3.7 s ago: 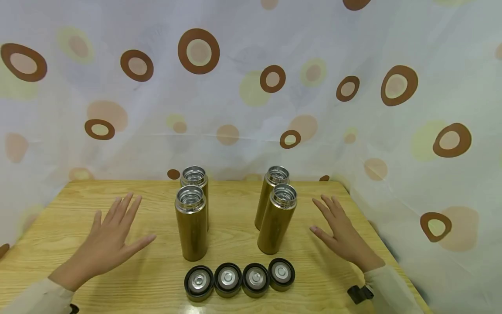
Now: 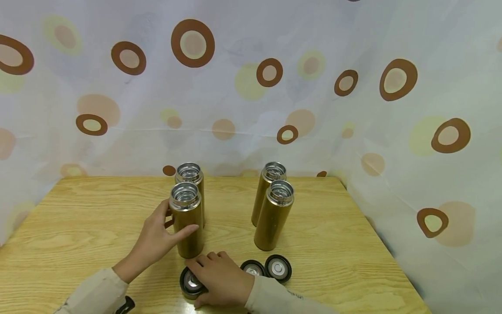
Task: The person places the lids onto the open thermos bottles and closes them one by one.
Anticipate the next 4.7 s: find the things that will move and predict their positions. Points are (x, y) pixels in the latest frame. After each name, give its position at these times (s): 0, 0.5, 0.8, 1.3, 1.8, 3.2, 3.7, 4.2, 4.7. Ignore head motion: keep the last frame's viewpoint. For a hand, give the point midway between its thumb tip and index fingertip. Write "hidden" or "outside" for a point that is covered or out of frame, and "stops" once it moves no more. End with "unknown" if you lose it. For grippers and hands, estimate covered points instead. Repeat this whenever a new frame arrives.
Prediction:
gold thermos lid with black rim: (192, 282) (192, 282) (193, 282) (193, 273) (199, 263) (218, 215) (224, 197) (225, 189) (212, 175)
right hand: (197, 279) (198, 281) (198, 282) (197, 270) (200, 261) (222, 212) (229, 195) (227, 187) (219, 168)

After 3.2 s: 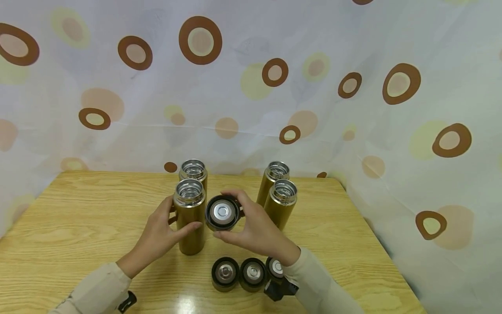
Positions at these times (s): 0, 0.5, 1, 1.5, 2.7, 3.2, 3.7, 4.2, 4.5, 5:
gold thermos lid with black rim: (223, 213) (229, 195) (229, 187) (218, 173) (189, 184) (189, 187) stops
right hand: (226, 209) (234, 193) (231, 185) (225, 166) (187, 184) (187, 188) (188, 189) (194, 189) (191, 191) (187, 191)

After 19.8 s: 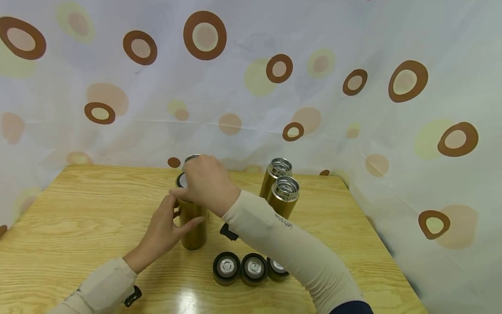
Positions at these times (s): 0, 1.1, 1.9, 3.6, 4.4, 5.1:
gold thermos lid with black rim: (227, 268) (227, 268) (227, 268) (228, 268) (227, 269) (232, 245)
left hand: (204, 205) (203, 202) (174, 181) (198, 182) stops
right hand: (191, 187) (191, 178) (237, 186) (238, 261) (233, 266) (236, 241)

